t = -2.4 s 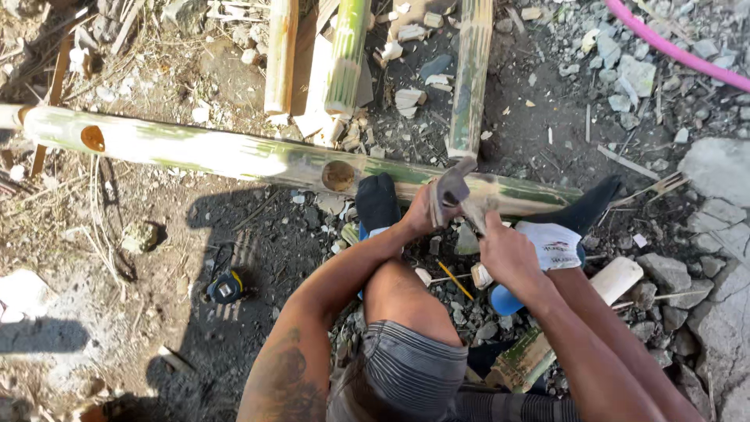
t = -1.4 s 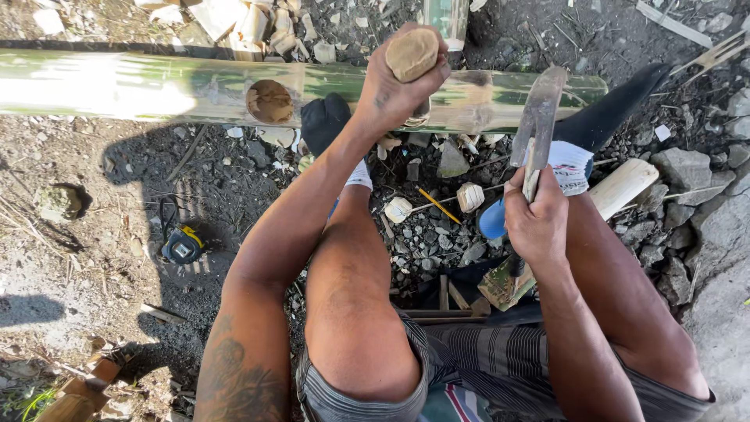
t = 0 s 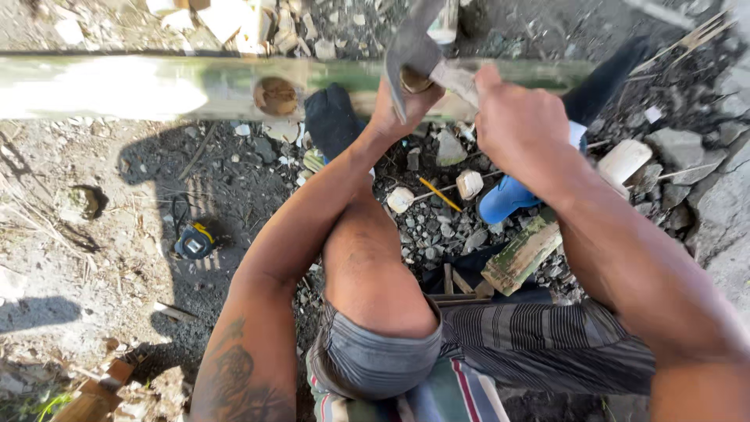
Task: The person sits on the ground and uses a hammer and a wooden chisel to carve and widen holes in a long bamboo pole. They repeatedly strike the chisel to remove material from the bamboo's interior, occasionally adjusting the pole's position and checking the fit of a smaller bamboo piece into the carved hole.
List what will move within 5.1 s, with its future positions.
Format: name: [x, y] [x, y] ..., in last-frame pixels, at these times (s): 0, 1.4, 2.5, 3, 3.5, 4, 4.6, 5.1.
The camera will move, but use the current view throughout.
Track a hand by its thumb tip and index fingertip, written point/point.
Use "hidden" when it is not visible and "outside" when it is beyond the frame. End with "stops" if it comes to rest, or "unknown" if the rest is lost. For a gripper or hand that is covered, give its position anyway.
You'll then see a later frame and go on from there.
claw hammer: [451, 80] [470, 100] [500, 120] [502, 80] [455, 66] [433, 75] [461, 92] [508, 119]
wooden-handled chisel: [414, 80] [356, 58] [400, 43] [410, 65] [409, 84] [393, 82] [412, 71] [403, 61]
left hand: [432, 82]/[432, 68] [381, 50]/[373, 39] [426, 44]/[414, 24] [439, 73]/[426, 50] [433, 89]/[426, 61] [417, 96]/[410, 54] [437, 107]/[434, 69] [436, 74]/[421, 47]
right hand: [479, 104]/[495, 75] [485, 151]/[496, 130] [490, 146]/[498, 141] [500, 107]/[513, 91] [489, 108]/[499, 84] [462, 112]/[475, 86] [467, 142]/[471, 121] [496, 139]/[503, 139]

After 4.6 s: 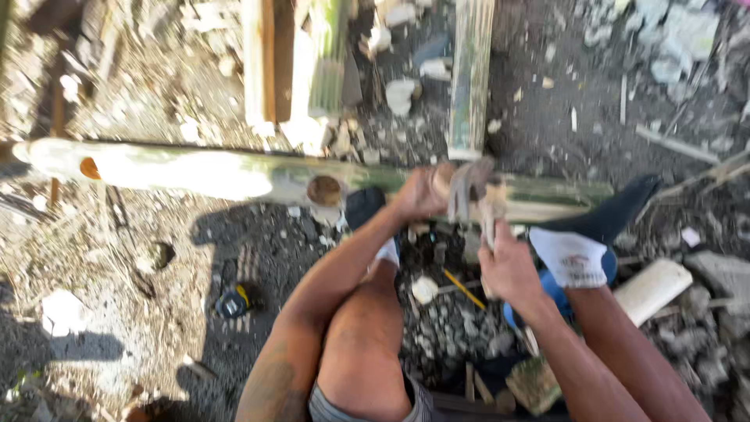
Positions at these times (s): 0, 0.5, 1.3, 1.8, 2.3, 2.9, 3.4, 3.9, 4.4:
claw hammer: [480, 205] [522, 236] [472, 185] [481, 199] [496, 211] [462, 223] [488, 257] [488, 301] [466, 327]
wooden-handled chisel: [439, 182] [429, 182] [436, 190] [435, 183] [433, 178] [437, 201] [440, 222] [425, 225] [432, 257]
left hand: [460, 213]/[459, 182] [455, 192]/[446, 168] [444, 198]/[437, 172] [443, 200]/[444, 184] [443, 178]/[438, 164] [455, 217]/[451, 198] [449, 244]/[455, 219] [420, 241]/[429, 215] [417, 275]/[432, 271]
right hand: [483, 249]/[489, 230] [510, 251]/[516, 252] [497, 227]/[508, 219] [499, 244]/[513, 240] [510, 258]/[521, 247] [488, 254]/[503, 234] [486, 278]/[500, 265] [481, 318]/[495, 313] [471, 340]/[480, 326]

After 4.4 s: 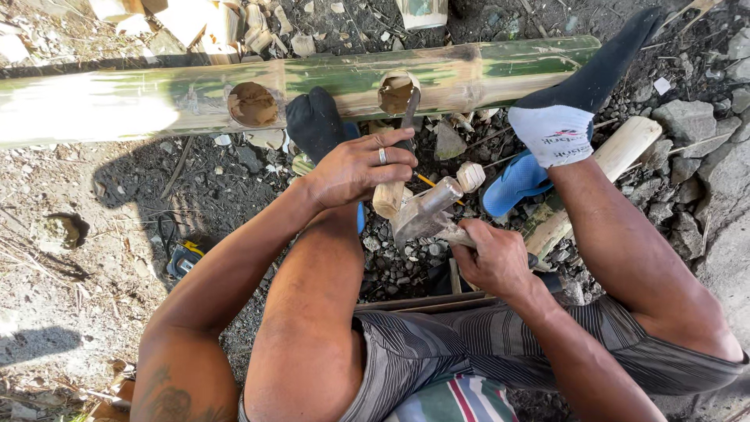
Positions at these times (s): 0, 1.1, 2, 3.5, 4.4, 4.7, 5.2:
claw hammer: [448, 230] [446, 168] [399, 209] [409, 197] stops
wooden-handled chisel: [397, 158] [355, 96] [353, 121] [353, 121] [353, 121] [351, 117] [363, 108]
left hand: [386, 185]/[403, 176] [362, 108]/[368, 106] [279, 188]/[286, 168] [354, 227]/[346, 205] [302, 233]/[277, 206] [312, 189]/[296, 155] [337, 150]/[322, 131]
right hand: [454, 242]/[462, 226] [448, 181]/[461, 178] [379, 198]/[376, 191] [379, 207]/[384, 201] [374, 225]/[379, 217] [386, 220]/[391, 212] [429, 162]/[439, 146]

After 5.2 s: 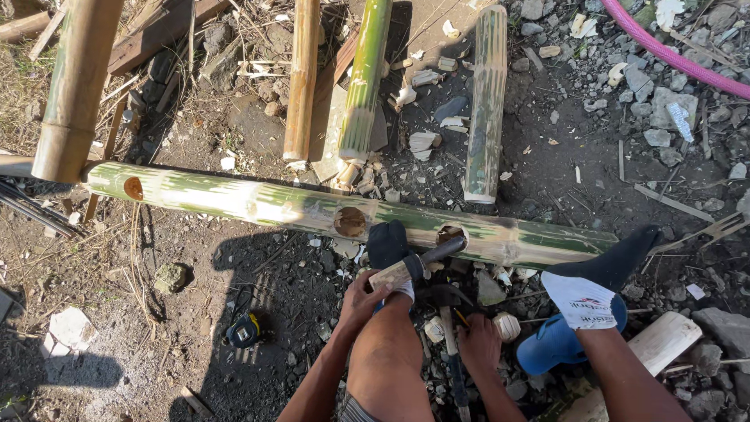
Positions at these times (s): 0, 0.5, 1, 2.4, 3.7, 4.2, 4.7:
claw hammer: [449, 332] [449, 332] [449, 332] [518, 326] [507, 382] [477, 333] outside
wooden-handled chisel: [416, 265] [376, 258] [393, 258] [451, 254] [457, 292] [454, 288] [453, 294]
left hand: [389, 288]/[382, 272] [360, 238]/[365, 233] [380, 230]/[392, 231] [467, 265]/[460, 238] [471, 318]/[478, 301] [468, 320]/[473, 297] [465, 313]/[467, 294]
right hand: [463, 326]/[473, 314] [491, 348]/[516, 335] [518, 375]/[550, 379] [508, 339]/[510, 337] [492, 387]/[499, 378] [478, 357]/[485, 357] [474, 351]/[484, 352]

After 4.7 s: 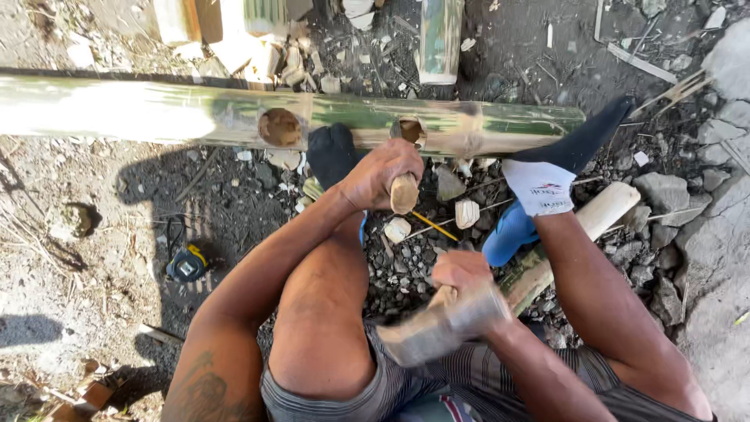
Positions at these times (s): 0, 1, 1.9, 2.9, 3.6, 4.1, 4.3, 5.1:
claw hammer: [445, 307] [426, 254] [404, 195] [453, 243] [437, 264] [420, 255] [409, 336] [430, 227]
wooden-handled chisel: [401, 170] [396, 169] [394, 146] [380, 108] [399, 175] [399, 181] [399, 182] [402, 167]
left hand: [413, 194]/[414, 174] [391, 193]/[423, 189] [392, 182]/[410, 153] [398, 128]/[381, 88] [388, 195]/[410, 202] [389, 198]/[414, 205] [382, 201]/[416, 201] [391, 189]/[418, 188]
right hand: [426, 229]/[436, 226] [420, 267]/[432, 261] [402, 225]/[416, 210] [446, 254]/[445, 252] [429, 275]/[442, 273] [417, 282]/[439, 271] [425, 296]/[436, 287] [425, 248]/[443, 252]

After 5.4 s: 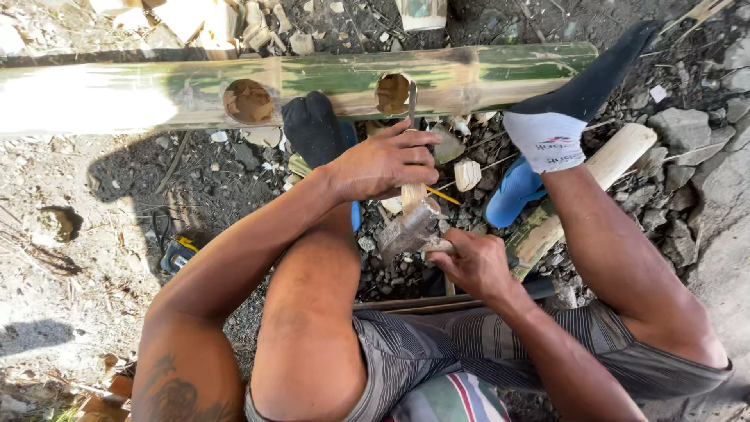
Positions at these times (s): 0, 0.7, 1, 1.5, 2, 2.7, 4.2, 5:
claw hammer: [429, 240] [429, 214] [432, 205] [429, 211] [445, 241] [444, 206] [483, 248] [463, 201]
wooden-handled chisel: [412, 158] [408, 147] [405, 140] [404, 139] [418, 143] [417, 136] [430, 136] [424, 127]
left hand: [398, 188]/[432, 181] [398, 179]/[425, 159] [410, 179]/[422, 157] [399, 152]/[422, 148] [420, 175]/[447, 164] [416, 163]/[445, 151] [442, 158]/[469, 157] [441, 148]/[461, 143]
right hand: [427, 257]/[453, 252] [437, 266]/[456, 259] [441, 245]/[456, 246] [430, 225]/[447, 220] [440, 254]/[456, 245] [450, 227]/[460, 224] [473, 254]/[482, 258] [458, 204]/[458, 215]

